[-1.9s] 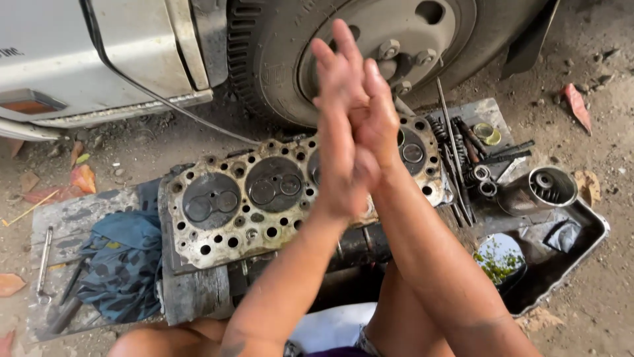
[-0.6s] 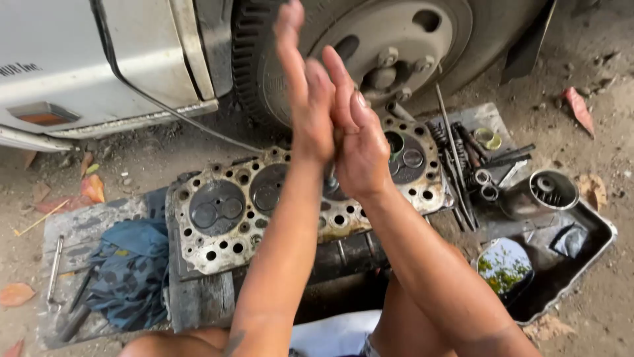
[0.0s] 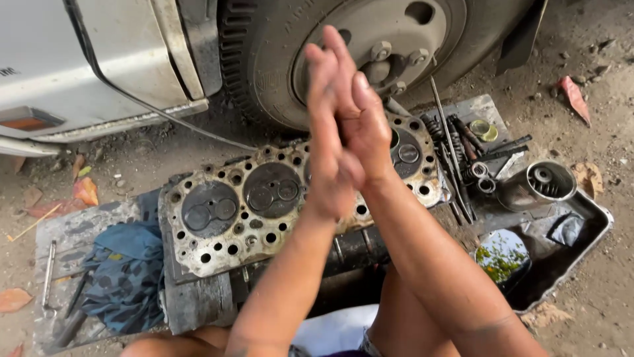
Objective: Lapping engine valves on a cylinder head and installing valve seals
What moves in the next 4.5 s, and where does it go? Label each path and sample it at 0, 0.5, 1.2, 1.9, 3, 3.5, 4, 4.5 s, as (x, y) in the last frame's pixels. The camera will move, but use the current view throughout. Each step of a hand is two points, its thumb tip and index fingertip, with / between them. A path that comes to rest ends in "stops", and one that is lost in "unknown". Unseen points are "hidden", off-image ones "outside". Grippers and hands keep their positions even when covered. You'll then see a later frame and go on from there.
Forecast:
small metal scraper blade: hidden hidden hidden hidden hidden hidden (259, 257) (282, 286)
left hand: (331, 143)/(321, 53) (303, 95)/(287, 24) (310, 145)/(308, 85) (122, 272)/(127, 269) (250, 265)/(248, 253) (258, 263)/(251, 257) (258, 266)/(254, 259) (283, 306)/(278, 303)
right hand: (361, 80)/(326, 45) (349, 91)/(315, 55) (375, 92)/(330, 51) (422, 73)/(390, 37) (452, 72)/(415, 28) (466, 80)/(419, 66) unknown

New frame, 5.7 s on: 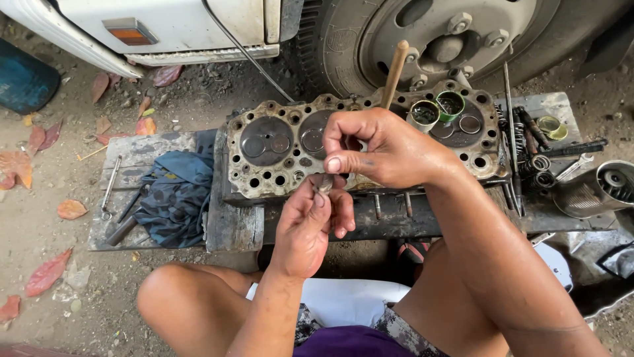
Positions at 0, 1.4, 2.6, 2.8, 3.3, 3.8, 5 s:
small metal scraper blade: (323, 183) (374, 189) (415, 183) (403, 182) (437, 175) (425, 178) (455, 174)
left hand: (323, 192)/(341, 185) (375, 208)/(367, 189) (411, 201)/(408, 183) (406, 200)/(401, 184) (432, 194)/(427, 177) (428, 195)/(425, 180) (455, 190)/(453, 171)
right hand: (326, 171)/(336, 167) (454, 25)/(469, 4) (490, 26)/(504, 9) (520, 15)/(537, 8) (527, 21)/(544, 9) (535, 21)/(554, 15) (557, 17)/(576, 15)

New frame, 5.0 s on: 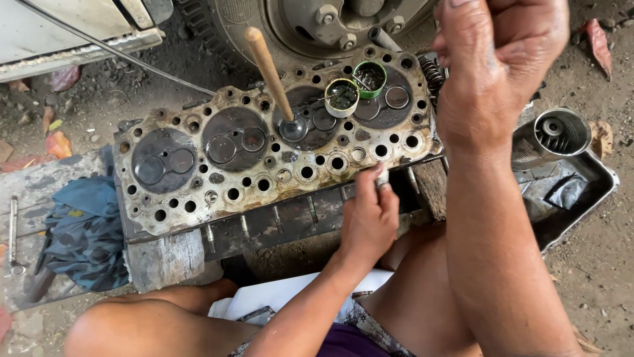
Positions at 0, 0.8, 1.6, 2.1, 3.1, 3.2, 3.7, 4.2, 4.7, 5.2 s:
wooden valve lapping stick with suction cup: (272, 81) (272, 81) (272, 81) (272, 81) (272, 81) (272, 81) (270, 68) (260, 74) (250, 81) (238, 88)
small metal scraper blade: (381, 178) (396, 172) (420, 162) (358, 189) (144, 135) stops
left hand: (388, 189)/(383, 168) (402, 184)/(398, 164) (424, 178)/(420, 153) (362, 203)/(363, 200) (187, 55)/(184, 37) (200, 22)/outside outside (223, 42)/outside (251, 86)/outside (266, 121)/outside
right hand: outside outside outside outside outside outside outside outside outside (256, 24)/outside

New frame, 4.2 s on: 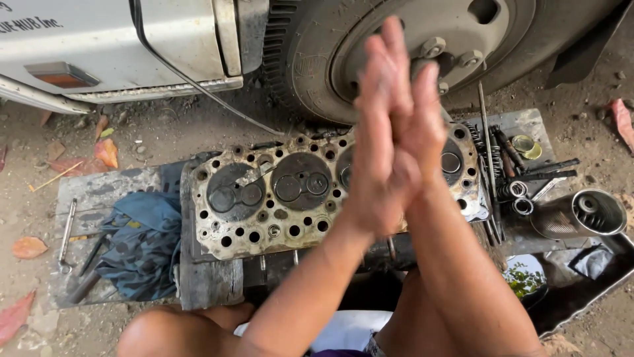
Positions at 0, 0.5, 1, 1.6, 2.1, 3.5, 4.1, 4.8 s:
wooden valve lapping stick with suction cup: (362, 145) (357, 152) (352, 160) (405, 194) hidden hidden hidden hidden
left hand: (379, 143)/(369, 58) (404, 182)/(386, 89) (426, 216)/(422, 102) (408, 195)/(400, 94) (410, 197)/(405, 104) (385, 160)/(381, 73) (379, 137)/(371, 66) (401, 179)/(396, 91)
right hand: (426, 79)/(391, 37) (427, 98)/(390, 59) (394, 125)/(357, 68) (432, 98)/(395, 44) (419, 84)/(384, 39) (422, 93)/(383, 50) (413, 91)/(373, 43) (419, 90)/(384, 45)

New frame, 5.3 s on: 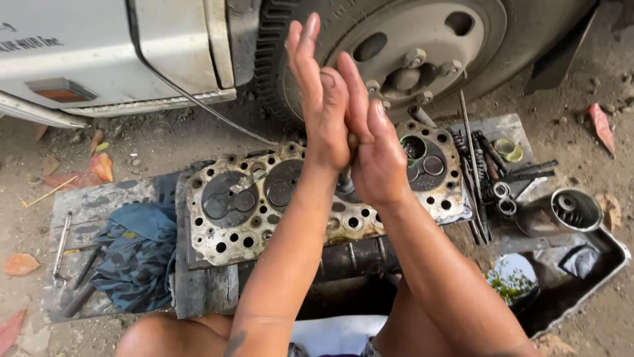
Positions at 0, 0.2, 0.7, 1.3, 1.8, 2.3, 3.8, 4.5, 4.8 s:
wooden valve lapping stick with suction cup: (350, 157) (387, 195) hidden hidden hidden (356, 154) (362, 158) hidden hidden
left hand: (367, 125)/(346, 48) (390, 189)/(373, 97) (356, 116)/(340, 46) (378, 172)/(359, 87) (382, 163)/(367, 76) (338, 84)/(319, 28) (385, 174)/(363, 91) (378, 112)/(382, 121) (345, 94)/(362, 127)
right hand: (377, 100)/(342, 64) (394, 92)/(361, 49) (388, 99)/(358, 48) (391, 98)/(370, 46) (383, 93)/(360, 49) (381, 98)/(348, 60) (383, 110)/(350, 69) (473, 82)/(479, 35) (428, 160)/(405, 124)

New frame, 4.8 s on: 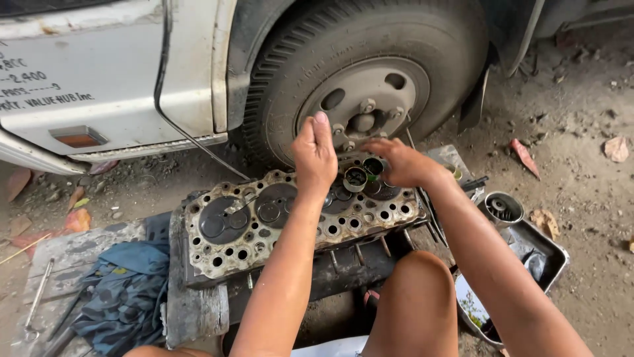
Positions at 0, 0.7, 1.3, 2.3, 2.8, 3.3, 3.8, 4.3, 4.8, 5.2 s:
wooden valve lapping stick with suction cup: hidden hidden hidden (330, 161) (343, 166) (328, 152) (326, 156) (324, 160) stops
small cream tin of grinding paste: (355, 179) (355, 179) (351, 162) (366, 165) stops
small green tin of grinding paste: (372, 169) (369, 170) hidden (386, 174) stops
left hand: (317, 117)/(330, 141) (315, 119)/(326, 141) (309, 119)/(320, 141) (329, 148)/(319, 118) (339, 163)/(330, 123) (353, 162)/(338, 117) (353, 161)/(335, 114) (332, 153)/(321, 113) (317, 119)/(300, 89) (314, 115)/(298, 86)
right hand: (382, 177)/(362, 152) (363, 189)/(349, 154) (352, 164)/(342, 126) (338, 112)/(323, 93) (343, 107)/(320, 87) (333, 121)/(311, 100) (339, 119)/(317, 96) (342, 114)/(321, 94) (331, 118)/(311, 98) (332, 123)/(311, 103)

